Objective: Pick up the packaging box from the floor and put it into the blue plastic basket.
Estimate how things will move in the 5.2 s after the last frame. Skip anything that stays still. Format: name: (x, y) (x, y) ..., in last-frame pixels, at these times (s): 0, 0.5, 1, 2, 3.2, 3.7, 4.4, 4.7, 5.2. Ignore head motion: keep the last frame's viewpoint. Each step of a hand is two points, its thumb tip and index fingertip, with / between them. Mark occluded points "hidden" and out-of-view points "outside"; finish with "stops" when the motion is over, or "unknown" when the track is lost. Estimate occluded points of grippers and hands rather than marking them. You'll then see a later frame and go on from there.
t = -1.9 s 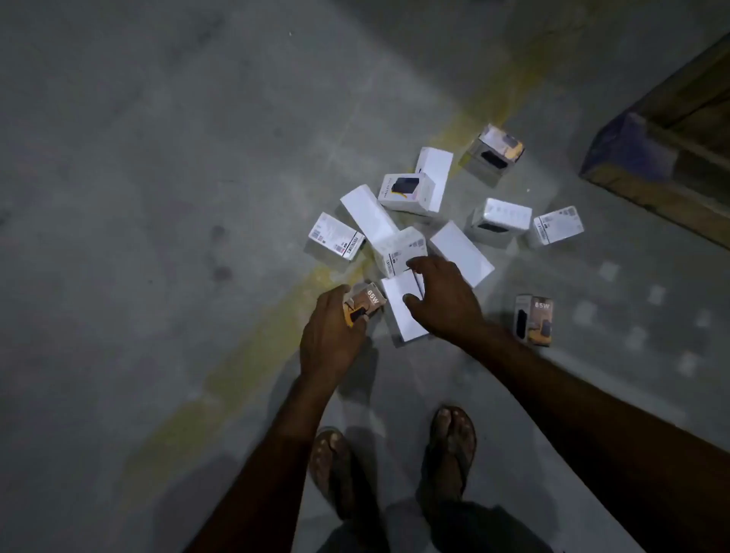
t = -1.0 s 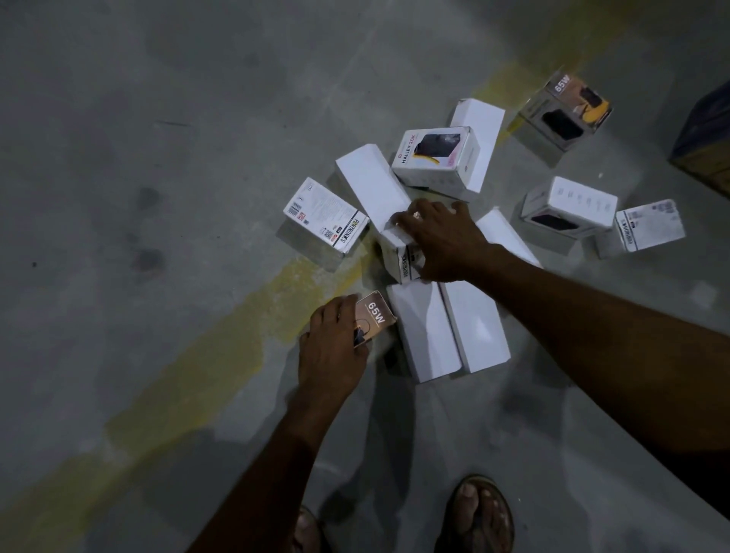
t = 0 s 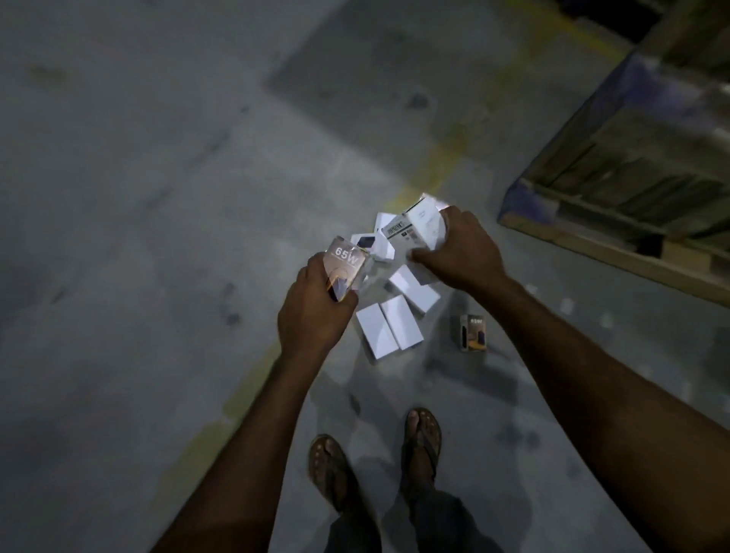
brown and white 65W charger box: (347, 267) (661, 176) hidden hidden hidden hidden hidden hidden hidden
white labelled charger box: (417, 225) outside hidden hidden hidden hidden hidden hidden hidden
left hand: (356, 286)/(333, 258) outside/(722, 133) unknown
right hand: (412, 250)/(441, 219) outside unknown

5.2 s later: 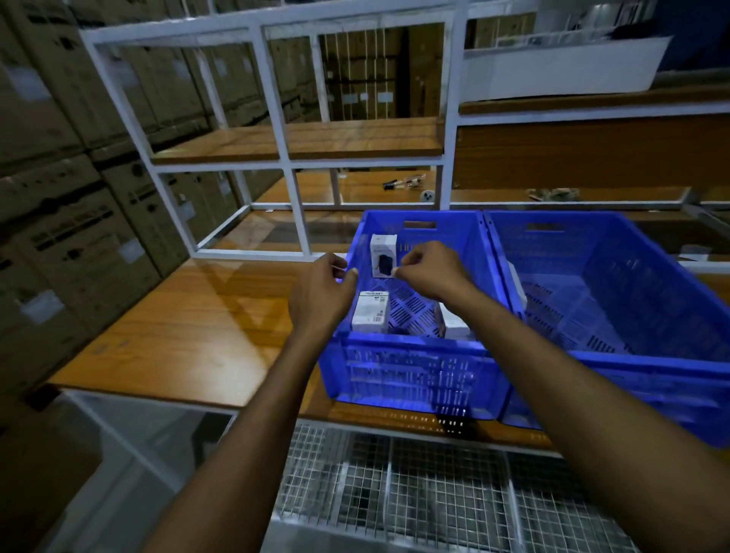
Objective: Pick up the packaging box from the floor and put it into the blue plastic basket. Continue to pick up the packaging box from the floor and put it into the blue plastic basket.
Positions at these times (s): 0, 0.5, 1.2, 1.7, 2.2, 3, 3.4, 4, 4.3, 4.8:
left hand: (353, 269)/(344, 268) (253, 390)/(236, 384) unknown
right hand: (393, 271)/(402, 275) (298, 341)/(308, 323) unknown

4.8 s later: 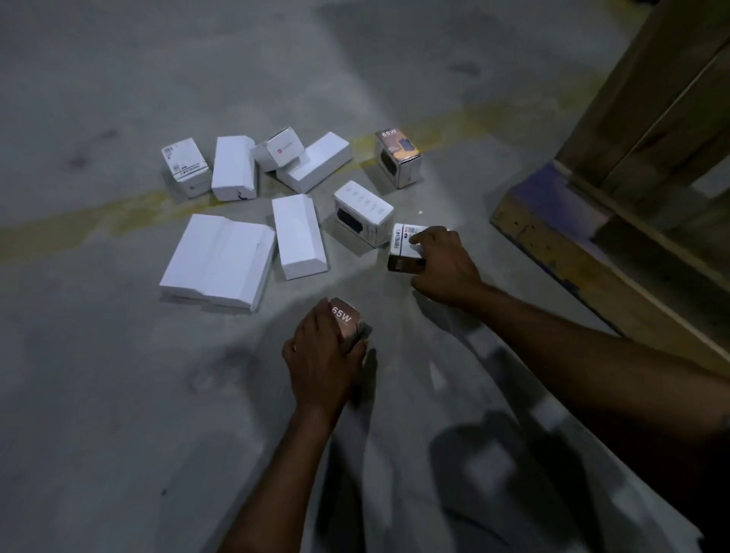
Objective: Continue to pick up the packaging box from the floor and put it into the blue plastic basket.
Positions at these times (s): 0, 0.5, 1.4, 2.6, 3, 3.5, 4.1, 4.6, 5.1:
brown and white 65W charger box: (341, 323) (352, 304) (306, 179) hidden hidden hidden hidden hidden hidden
brown and white 65W charger box: (409, 249) (409, 252) (445, 147) hidden hidden hidden hidden hidden hidden
left hand: (362, 340)/(326, 305) (364, 316)/(338, 278) (316, 173)/(271, 96) unknown
right hand: (414, 283)/(417, 242) (411, 272)/(423, 226) (447, 159)/(483, 106) unknown

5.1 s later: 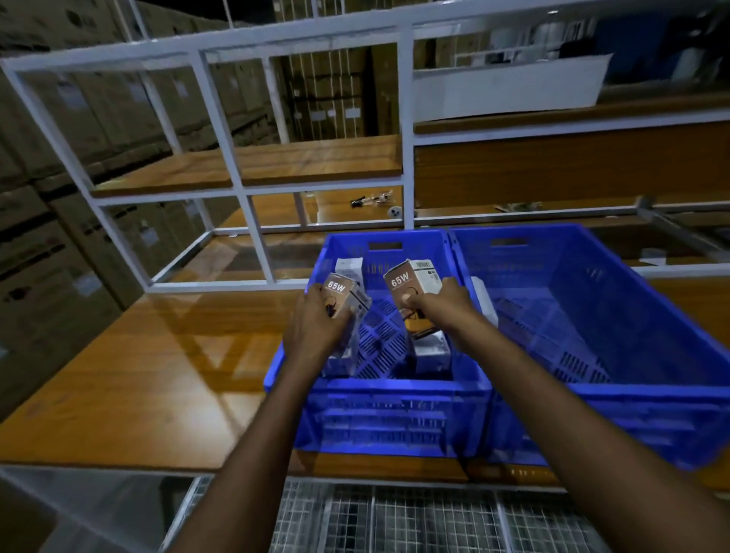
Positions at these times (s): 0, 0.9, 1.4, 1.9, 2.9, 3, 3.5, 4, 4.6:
brown and white 65W charger box: (344, 300) (363, 352) (368, 358) (368, 358) hidden hidden hidden hidden hidden
brown and white 65W charger box: (416, 295) (412, 337) (424, 362) (424, 362) hidden hidden hidden hidden hidden
left hand: (349, 307)/(326, 293) (354, 325)/(334, 308) (289, 315)/(278, 295) (101, 503)/(70, 487) unknown
right hand: (400, 296)/(430, 288) (411, 315)/(450, 292) (353, 309)/(368, 284) (191, 441)/(206, 404) unknown

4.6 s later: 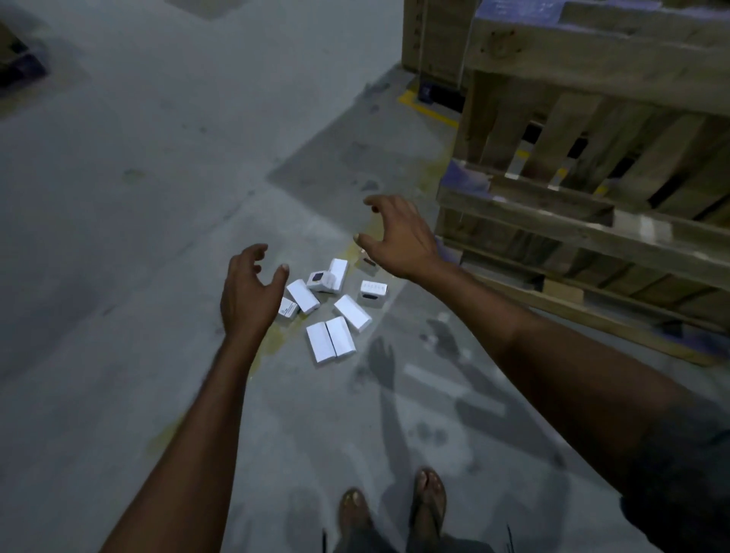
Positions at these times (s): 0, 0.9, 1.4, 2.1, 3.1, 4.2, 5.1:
white charger box with brown and orange face: (321, 280) (321, 280) (321, 280) (325, 275) (315, 234) (639, 128) hidden
white box with black charger picture: (373, 292) (373, 292) (373, 292) (369, 290) (365, 232) outside hidden
left hand: (284, 266)/(267, 246) (336, 274)/(329, 262) (338, 283)/(330, 274) (335, 288)/(329, 267) (321, 247)/(309, 216) (574, 230)/(671, 123) unknown
right hand: (358, 237)/(369, 204) (384, 253)/(384, 235) (372, 286)/(371, 272) (374, 298)/(367, 281) (366, 238)/(373, 215) outside unknown

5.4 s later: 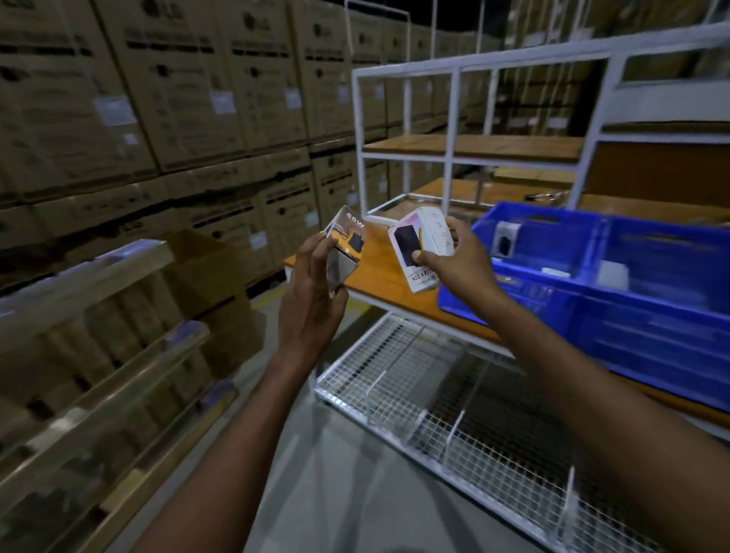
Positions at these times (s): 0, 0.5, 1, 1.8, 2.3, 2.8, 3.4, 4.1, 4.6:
white charger box with brown and orange face: (343, 245) (469, 217) (506, 199) (500, 242) (477, 250) (477, 250) (477, 250) hidden hidden
white box with black charger picture: (420, 247) (525, 229) (571, 213) (540, 252) (506, 251) (506, 251) (506, 251) hidden hidden
left hand: (342, 291)/(336, 241) (463, 253)/(468, 207) (501, 221)/(503, 184) (509, 251)/(495, 229) (471, 219)/(466, 205) (397, 220)/(391, 209) (283, 288)/(265, 283) outside unknown
right hand: (413, 256)/(435, 226) (524, 226)/(548, 211) (563, 211)/(591, 198) (541, 235)/(563, 223) (526, 218)/(534, 205) (434, 218)/(439, 205) (326, 270)/(324, 245) outside outside

